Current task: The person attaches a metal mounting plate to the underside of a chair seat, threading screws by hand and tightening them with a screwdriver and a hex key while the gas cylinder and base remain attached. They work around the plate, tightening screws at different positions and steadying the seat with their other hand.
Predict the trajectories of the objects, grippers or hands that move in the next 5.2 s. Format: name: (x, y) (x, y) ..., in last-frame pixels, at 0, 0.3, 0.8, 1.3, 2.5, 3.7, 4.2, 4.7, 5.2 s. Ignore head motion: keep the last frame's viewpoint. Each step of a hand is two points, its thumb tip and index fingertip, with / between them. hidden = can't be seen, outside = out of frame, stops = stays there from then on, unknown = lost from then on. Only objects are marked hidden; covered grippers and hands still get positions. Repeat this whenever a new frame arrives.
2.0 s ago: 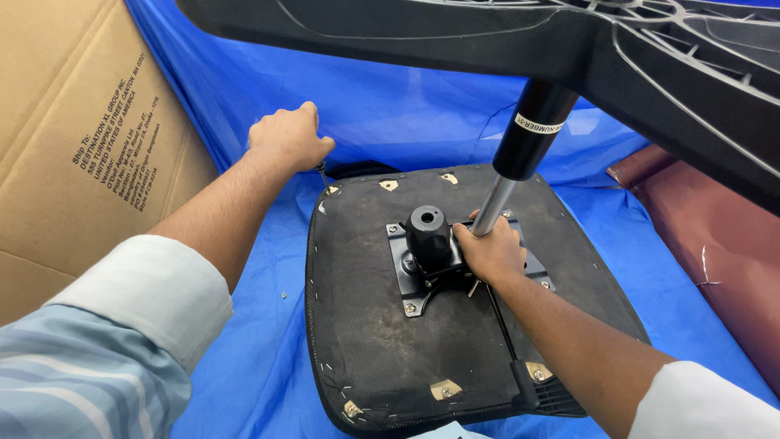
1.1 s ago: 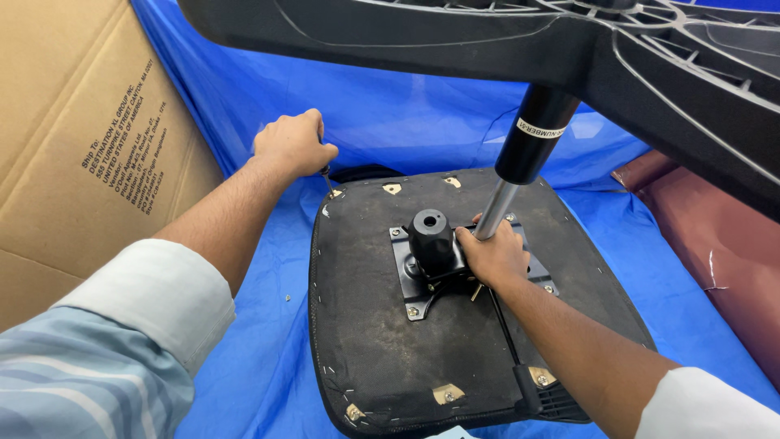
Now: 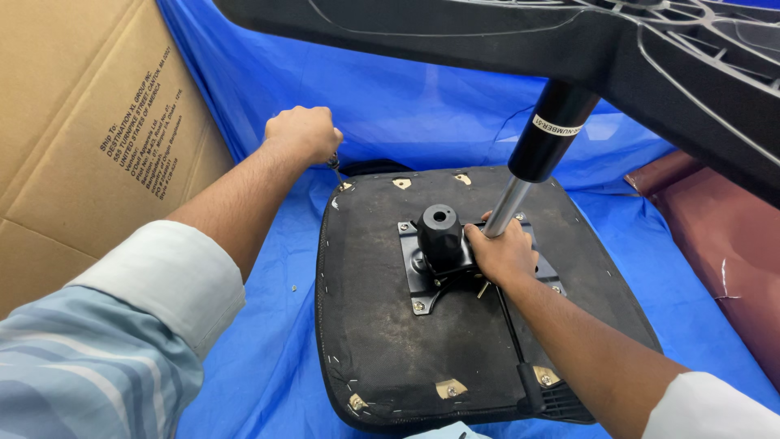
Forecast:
screwdriver with black and red handle: (333, 159) (333, 162) (333, 164) (335, 162) (371, 270) (379, 281) stops
small silver screw: (483, 289) (483, 289) (483, 289) (483, 289) (483, 289) (483, 289) (487, 299) (528, 298) (472, 273)
left hand: (341, 136)/(326, 128) (342, 136)/(317, 123) (340, 135)/(320, 125) (343, 143)/(328, 129) (381, 307)/(376, 275) (391, 323)/(377, 283) (389, 323)/(378, 279) (394, 317)/(375, 276) (464, 308)/(460, 268)
right hand: (467, 230)/(485, 221) (467, 230)/(484, 221) (468, 230)/(486, 220) (468, 230)/(485, 222) (466, 230)/(485, 219) (506, 308)/(500, 289) (492, 308)/(486, 296) (534, 302)/(532, 295) (481, 269)/(495, 269)

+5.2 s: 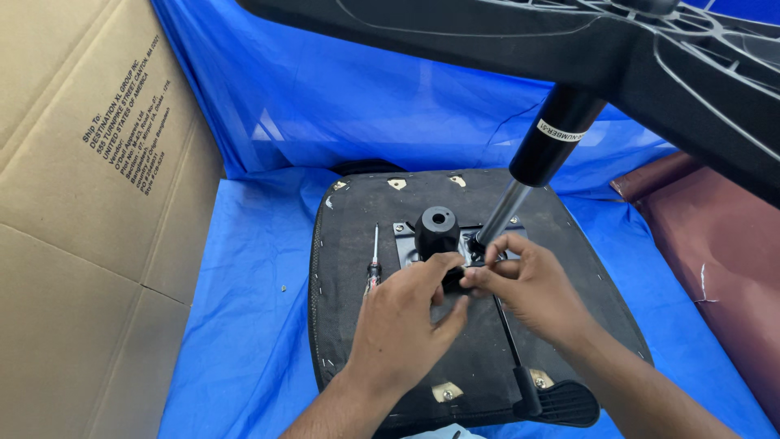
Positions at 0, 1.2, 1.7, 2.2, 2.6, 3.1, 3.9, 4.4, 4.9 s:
small silver screw: (464, 272) (373, 200) (381, 175) (391, 183) (390, 182) (385, 179) (389, 178) hidden hidden
left hand: (459, 306)/(455, 266) (371, 202)/(372, 199) (379, 166)/(380, 167) (387, 178)/(392, 179) (386, 174)/(390, 176) (380, 174)/(385, 176) (382, 170)/(388, 170) (388, 178)/(381, 183) (380, 171)/(374, 172)
right hand: (475, 268)/(489, 268) (476, 218)/(488, 207) (479, 218)/(492, 215) (476, 215)/(488, 211) (475, 215)/(487, 212) (475, 214)/(488, 210) stops

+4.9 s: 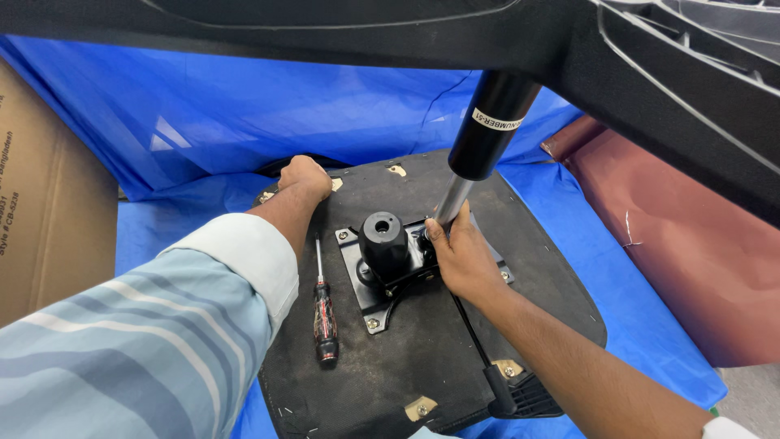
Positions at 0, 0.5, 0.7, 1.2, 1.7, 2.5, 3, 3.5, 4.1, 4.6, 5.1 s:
screwdriver with black and red handle: (323, 306) (323, 306) (323, 306) (323, 306) (322, 293) (291, 145) (312, 145) (320, 145) (326, 162) (326, 155) (325, 153)
left hand: (317, 175)/(310, 176) (319, 175)/(312, 176) (317, 177)/(317, 179) (303, 260)/(283, 242) (330, 343)/(301, 293) (295, 133)/(280, 139) (318, 130)/(303, 138) (329, 131)/(310, 134) (336, 123)/(316, 123) (340, 121)/(320, 120) (335, 123)/(317, 109)

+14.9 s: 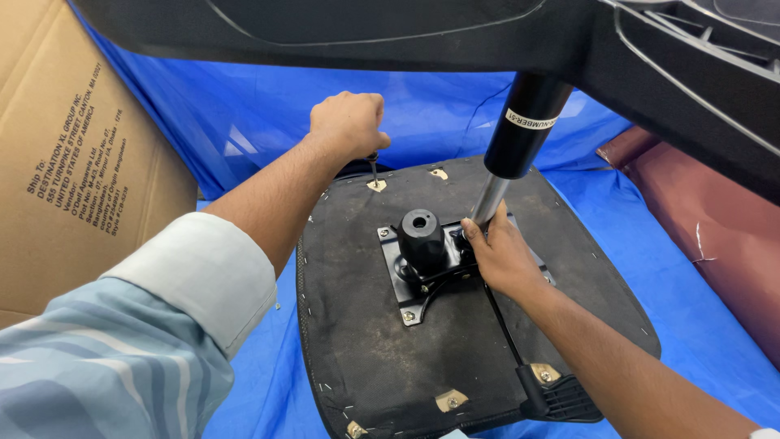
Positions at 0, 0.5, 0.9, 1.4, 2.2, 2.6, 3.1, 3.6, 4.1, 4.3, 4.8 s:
screwdriver with black and red handle: (372, 159) (374, 159) (373, 159) (375, 162) (373, 156) (372, 158) (369, 158) (369, 161) (345, 248) (356, 268) (381, 287)
left hand: (383, 142)/(371, 128) (383, 139)/(373, 124) (380, 143)/(371, 131) (379, 147)/(374, 135) (379, 129)/(366, 124) (383, 128)/(369, 125) (375, 131)/(364, 126) (370, 141)/(368, 130) (352, 251)/(348, 222) (370, 300)/(365, 266) (380, 316)/(361, 272)
right hand: (466, 220)/(485, 207) (468, 220)/(485, 210) (467, 220)/(483, 212) (466, 221)/(484, 208) (467, 220)/(481, 212) (467, 220)/(483, 212) (467, 220)/(483, 211) (466, 221)/(486, 208) (470, 234)/(479, 209) (505, 247)/(506, 216) (544, 325)/(535, 308)

